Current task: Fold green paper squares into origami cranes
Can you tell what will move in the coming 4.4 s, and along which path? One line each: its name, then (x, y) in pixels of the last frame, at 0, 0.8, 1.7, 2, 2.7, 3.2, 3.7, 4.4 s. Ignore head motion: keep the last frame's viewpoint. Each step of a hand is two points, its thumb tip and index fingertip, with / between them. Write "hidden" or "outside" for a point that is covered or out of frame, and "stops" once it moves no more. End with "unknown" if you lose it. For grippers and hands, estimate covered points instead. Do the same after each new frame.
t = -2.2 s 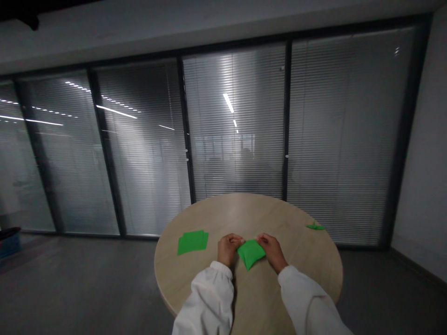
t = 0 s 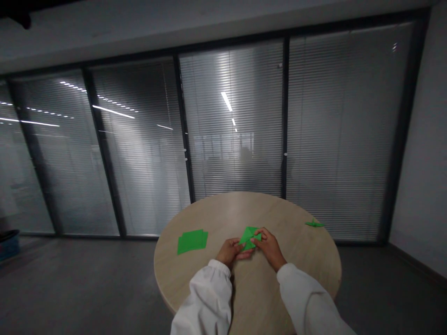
partly folded green paper crane: (249, 237) (251, 235) (253, 232) (256, 231) (252, 232) (250, 233) (246, 229) (246, 229)
left hand: (249, 243)/(249, 243) (249, 242)/(247, 246) (252, 247)/(254, 251) (254, 250)/(255, 253) (252, 247)/(253, 252) (255, 253)/(252, 256) (252, 249)/(253, 251) (250, 243)/(252, 249)
right hand: (252, 239)/(255, 235) (254, 236)/(259, 225) (251, 239)/(253, 245) (254, 236)/(257, 244) (252, 238)/(254, 244) (250, 239)/(253, 243) stops

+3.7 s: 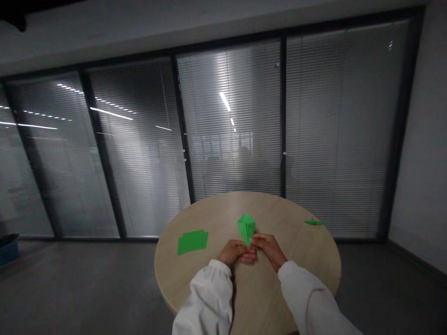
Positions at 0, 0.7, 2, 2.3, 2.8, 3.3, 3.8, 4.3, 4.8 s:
right hand: (251, 240)/(250, 239) (251, 238)/(250, 241) (251, 236)/(252, 242) (252, 236)/(252, 243) (253, 237)/(251, 243) (252, 238)/(251, 242) (254, 235)/(255, 241) (258, 232)/(258, 235) (260, 231)/(258, 233)

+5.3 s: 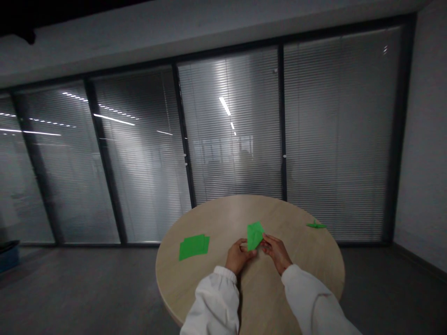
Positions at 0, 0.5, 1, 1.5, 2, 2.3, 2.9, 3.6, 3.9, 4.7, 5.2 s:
partly folded green paper crane: (255, 235) (250, 236) (247, 237) (257, 257) (253, 251) (254, 256) (256, 252) (253, 258) (250, 257) (252, 253) (247, 249)
left hand: (256, 252)/(251, 243) (249, 250)/(242, 229) (240, 235)/(244, 239) (256, 251)/(253, 250) (246, 243)/(246, 241) (247, 243)/(247, 243) (248, 237)/(251, 240) (251, 248)/(250, 246) (249, 244)/(248, 244) (247, 239)/(252, 240) (243, 238)/(245, 245)
right hand: (262, 235)/(259, 237) (257, 238)/(255, 242) (256, 242)/(255, 245) (254, 243)/(253, 237) (258, 238)/(259, 238) (253, 243)/(252, 240) (256, 239)/(254, 236) (255, 245)/(250, 237) (252, 245)/(249, 244) (257, 240)/(253, 238) (256, 238)/(250, 235)

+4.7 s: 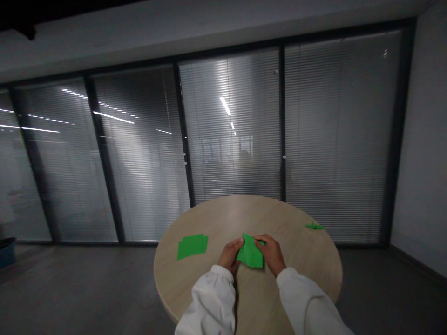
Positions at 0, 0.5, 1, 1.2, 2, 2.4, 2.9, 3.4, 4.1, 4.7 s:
partly folded green paper crane: (250, 253) (246, 249) (242, 250) (242, 249) (244, 241) (251, 253) (251, 253) (252, 256) (251, 264) (249, 255)
right hand: (255, 240)/(252, 239) (255, 238)/(249, 235) (248, 248)/(244, 243) (248, 249)/(244, 244) (252, 241)/(250, 242) (254, 241)/(252, 240) (253, 241)/(252, 242) stops

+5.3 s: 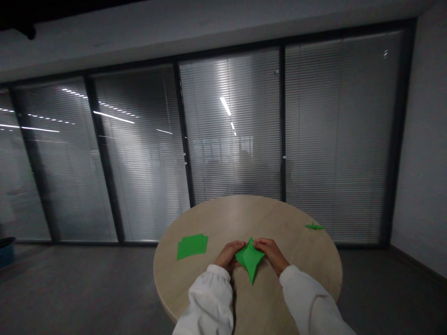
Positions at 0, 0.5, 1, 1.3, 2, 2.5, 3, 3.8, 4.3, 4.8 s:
partly folded green paper crane: (250, 259) (253, 262) (249, 262) (243, 251) (241, 237) (247, 232) (245, 231) (245, 231) (248, 233) (250, 229)
left hand: (247, 245)/(248, 247) (249, 249)/(247, 252) (251, 244)/(247, 249) (238, 234)/(236, 240) (231, 233)/(229, 234) (238, 234)/(237, 232) (236, 233)/(235, 230) (241, 237)/(239, 230) stops
right hand: (253, 244)/(252, 248) (251, 247)/(250, 249) (250, 249)/(250, 251) (251, 242)/(246, 246) (254, 240)/(252, 232) (259, 235)/(258, 231) (258, 236)/(256, 230) (259, 236)/(258, 231) (260, 235)/(260, 232) (263, 233)/(260, 235)

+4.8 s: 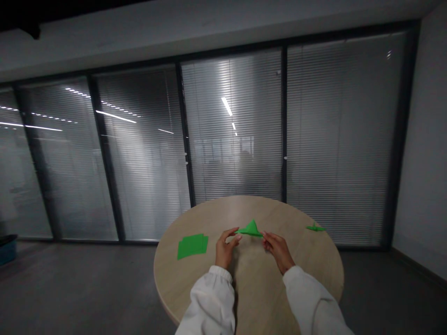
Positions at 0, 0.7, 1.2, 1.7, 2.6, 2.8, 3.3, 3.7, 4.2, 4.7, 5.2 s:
partly folded green paper crane: (251, 230) (247, 232) (251, 234) (248, 238) (250, 236) (250, 236) (249, 237) (249, 238) (250, 242) (249, 241) (247, 239)
left hand: (240, 236)/(238, 230) (236, 234)/(235, 230) (240, 236)/(239, 226) (236, 233)/(237, 231) (236, 233)/(237, 231) (237, 233)/(237, 232) (240, 236)/(237, 234) (241, 236)/(237, 234) (244, 239)/(239, 230) (244, 239)/(237, 228) (239, 235)/(229, 224)
right hand: (264, 233)/(261, 236) (262, 235)/(259, 233) (266, 236)/(263, 234) (264, 233)/(260, 228) (263, 234)/(261, 231) (263, 233)/(261, 232) (260, 236)/(259, 234) (258, 237)/(259, 232) stops

